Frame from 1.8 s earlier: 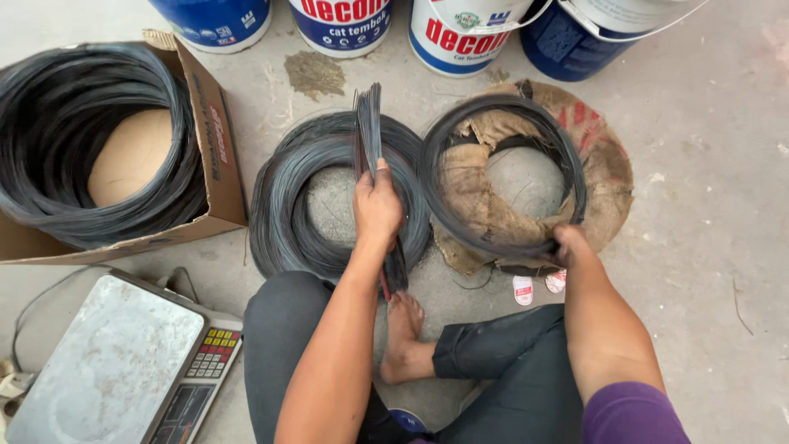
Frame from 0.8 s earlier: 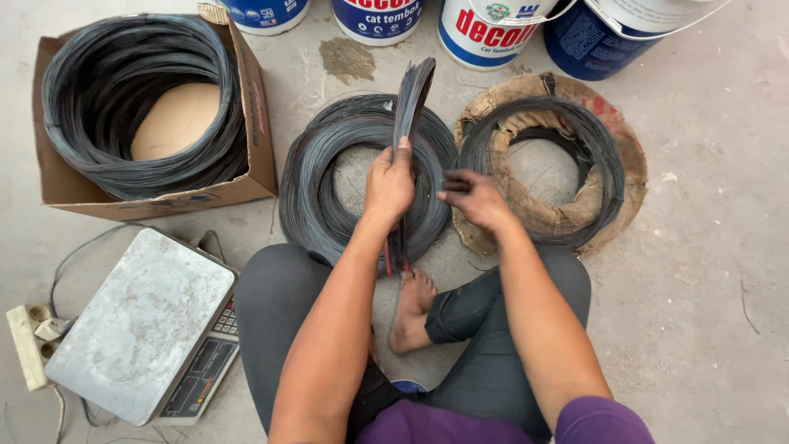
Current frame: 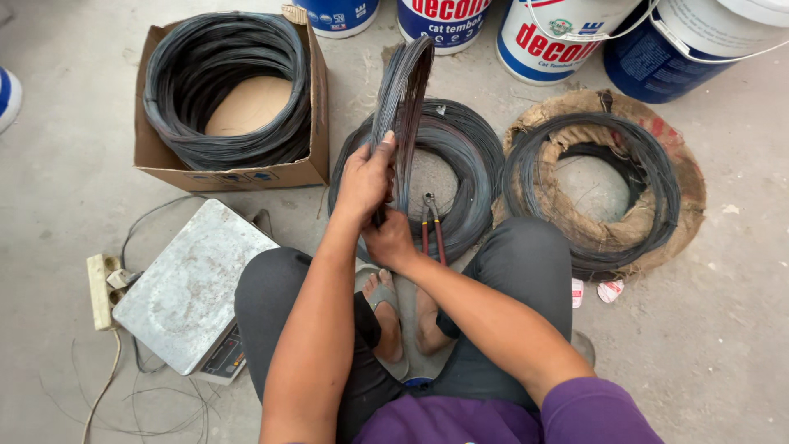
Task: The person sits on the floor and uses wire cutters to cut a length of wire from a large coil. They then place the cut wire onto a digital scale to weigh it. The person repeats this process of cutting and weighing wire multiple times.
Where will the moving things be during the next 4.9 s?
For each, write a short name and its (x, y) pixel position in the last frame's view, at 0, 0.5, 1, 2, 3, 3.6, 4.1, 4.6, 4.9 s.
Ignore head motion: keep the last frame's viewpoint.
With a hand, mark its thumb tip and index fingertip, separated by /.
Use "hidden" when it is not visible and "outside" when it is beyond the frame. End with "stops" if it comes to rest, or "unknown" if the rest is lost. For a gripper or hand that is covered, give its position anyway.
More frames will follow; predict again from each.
bundle of grey wire loops: (397, 136) (371, 154) (377, 140) (402, 133) (395, 123) (392, 117) (394, 123) (394, 128) (400, 134)
red-handled wire cutters: (432, 228) (432, 228) (432, 228) (427, 213) (478, 224) (492, 246) stops
left hand: (391, 136)/(390, 165) (357, 122)/(356, 142) (370, 116)/(369, 150) (435, 142)/(428, 170) (420, 133)/(423, 159) (419, 132)/(418, 161) (419, 137)/(418, 165) (419, 141)/(417, 168) (426, 135)/(419, 164)
right hand: (364, 214)/(371, 225) (350, 251)/(370, 260) (407, 256)/(411, 220) (423, 237)/(436, 228) (467, 253)/(472, 249) (461, 236)/(476, 246) (455, 233)/(456, 244) (457, 229)/(456, 242) (443, 171)/(432, 183)

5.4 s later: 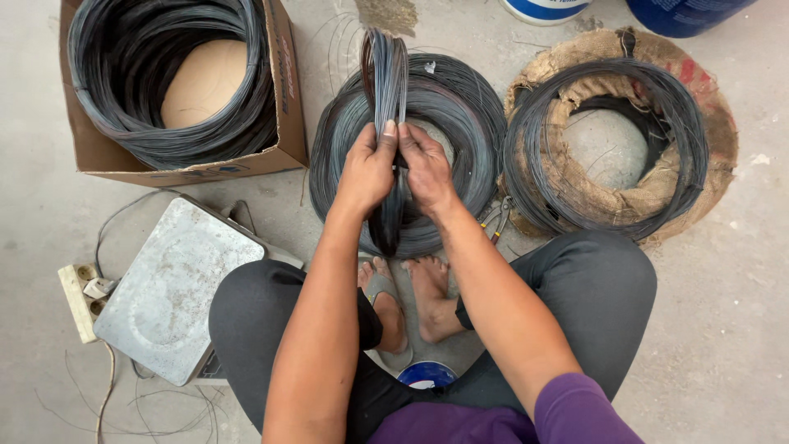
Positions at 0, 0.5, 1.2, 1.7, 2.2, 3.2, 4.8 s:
bundle of grey wire loops: (385, 142) (375, 136) (370, 114) (366, 103) (360, 111) (355, 135) (365, 125)
left hand: (392, 123)/(391, 150) (376, 111)/(378, 125) (359, 97)/(361, 134) (355, 79)/(357, 119) (364, 86)/(359, 125) (401, 117)/(371, 127) (381, 107)/(373, 119)
right hand: (396, 123)/(380, 123) (403, 159)/(388, 128) (328, 236)/(337, 230) (452, 200)/(468, 216) (444, 178)/(442, 178) (377, 182)/(383, 166) (452, 211)/(460, 216)

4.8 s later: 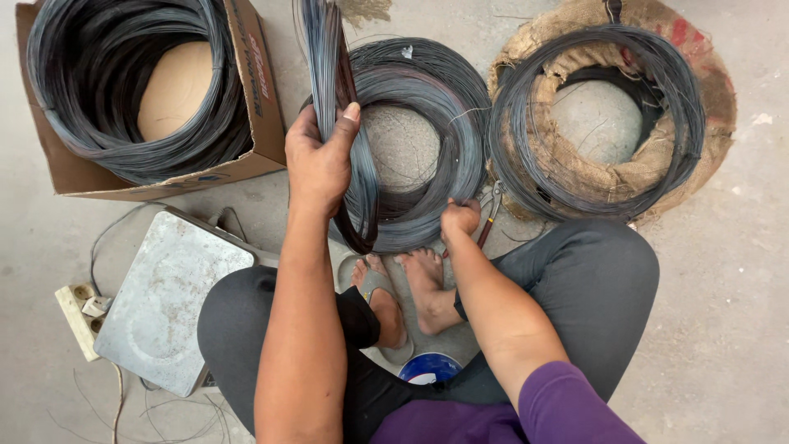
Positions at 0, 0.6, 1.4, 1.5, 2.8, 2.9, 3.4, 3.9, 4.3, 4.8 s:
bundle of grey wire loops: (338, 123) (323, 122) (323, 115) (326, 125) (322, 124) (322, 120) (349, 104) (332, 107) (314, 105) (315, 93)
red-handled wire cutters: (487, 216) (487, 216) (487, 216) (487, 216) (487, 216) (487, 216) (487, 216) (487, 216) (487, 216) (468, 211)
left hand: (353, 103)/(346, 117) (345, 96)/(335, 118) (317, 93)/(324, 108) (311, 87)/(319, 106) (332, 93)/(338, 114) (330, 90)/(335, 112) (378, 115)/(374, 135) (355, 90)/(343, 112) (324, 95)/(315, 101) (351, 92)/(328, 114)
right hand: (448, 199)/(457, 203) (366, 159)/(360, 149) (340, 192)/(363, 147) (369, 181)/(378, 162) (334, 204)/(338, 187) (329, 219)/(344, 189) (345, 201)/(352, 215) (416, 164)/(413, 167) (446, 225)/(457, 231) (447, 233)/(492, 232)

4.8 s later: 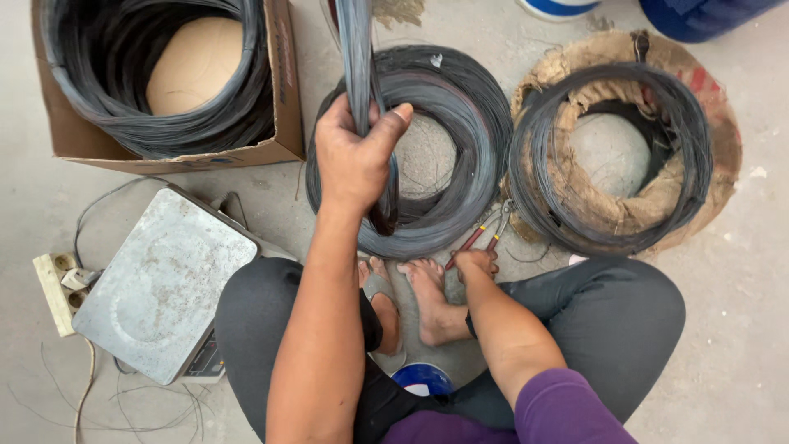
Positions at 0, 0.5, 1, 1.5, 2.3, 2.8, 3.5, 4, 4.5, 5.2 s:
bundle of grey wire loops: (366, 105) (362, 103) (345, 115) (339, 128) (356, 133) (350, 135) (347, 128) (350, 124) (346, 125) (337, 124)
red-handled wire cutters: (486, 234) (472, 267) (396, 276) (397, 269) (419, 260) (419, 257) (418, 256) (425, 247) (428, 242) (417, 292)
left hand: (404, 109)/(375, 127) (413, 119)/(385, 133) (380, 117)/(382, 132) (365, 108)/(377, 128) (373, 104)/(374, 136) (367, 105)/(372, 137) (368, 104)/(366, 142) (373, 103)/(370, 138) (369, 104)/(371, 138) (309, 172)/(318, 203)
right hand: (450, 249)/(493, 252) (464, 240)/(465, 245) (426, 261)/(416, 244) (431, 268)/(435, 244) (445, 259)/(442, 246) (452, 258)/(449, 250) (455, 265)/(449, 243) (460, 246)/(457, 243) (456, 257)/(451, 239) (344, 188)/(358, 196)

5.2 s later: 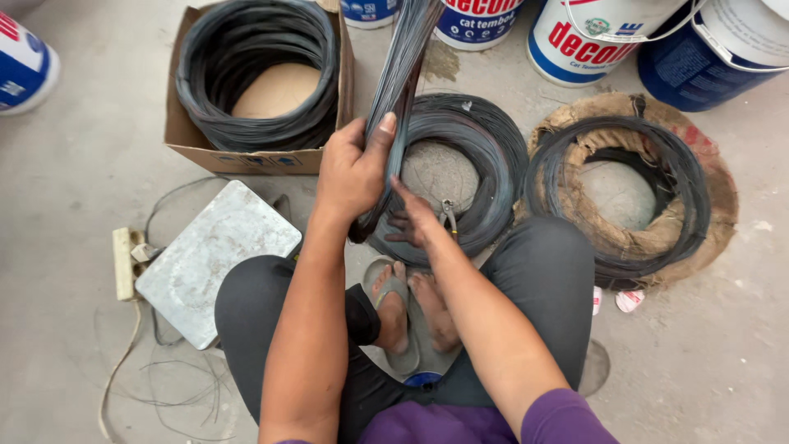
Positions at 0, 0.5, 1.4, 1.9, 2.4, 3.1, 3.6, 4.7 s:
bundle of grey wire loops: (397, 111) (291, 153) (198, 265) (241, 264) (235, 263) (221, 269) stops
left hand: (386, 115)/(384, 146) (244, 265)/(256, 292) (192, 350)/(217, 341) (244, 339)/(259, 336) (249, 322)/(259, 326) (210, 345)/(230, 351) (223, 347)/(236, 342) (221, 343)/(237, 341)
right hand: (391, 172)/(398, 190) (281, 207)/(282, 218) (227, 186)/(247, 175) (273, 204)/(284, 196) (272, 215)/(281, 193) (250, 219)/(273, 192) (266, 213)/(277, 194) (265, 211)/(281, 195)

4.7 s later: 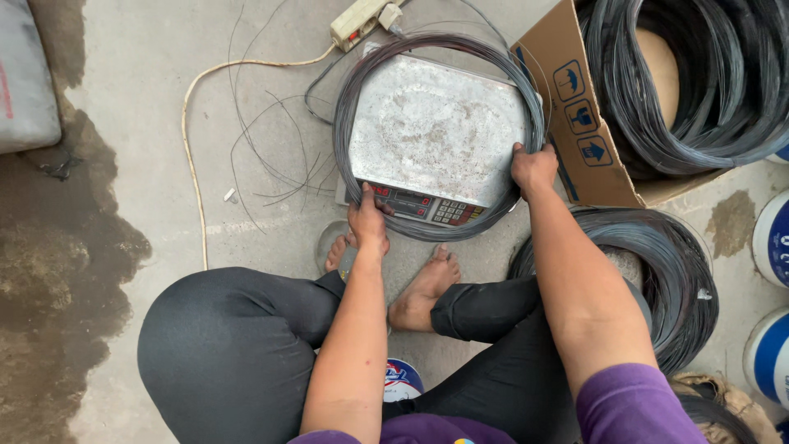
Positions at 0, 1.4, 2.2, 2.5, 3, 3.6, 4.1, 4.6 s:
bundle of grey wire loops: (439, 137) (538, 179) (470, 179) (501, 161) (471, 175) (492, 162) (452, 176) (499, 167)
left hand: (363, 185)/(373, 199) (524, 164)/(507, 156) (502, 152)/(525, 108) (474, 139)/(492, 114) (517, 178)/(523, 127) (484, 141)/(441, 123) (488, 162)/(519, 89) (476, 139)/(459, 123)
right hand: (518, 147)/(540, 151) (597, 127)/outside (529, 146)/(552, 93) (593, 140)/(631, 84) (524, 135)/(541, 119) (581, 146)/(601, 133) (545, 145)/(567, 138) (623, 134)/(665, 91)

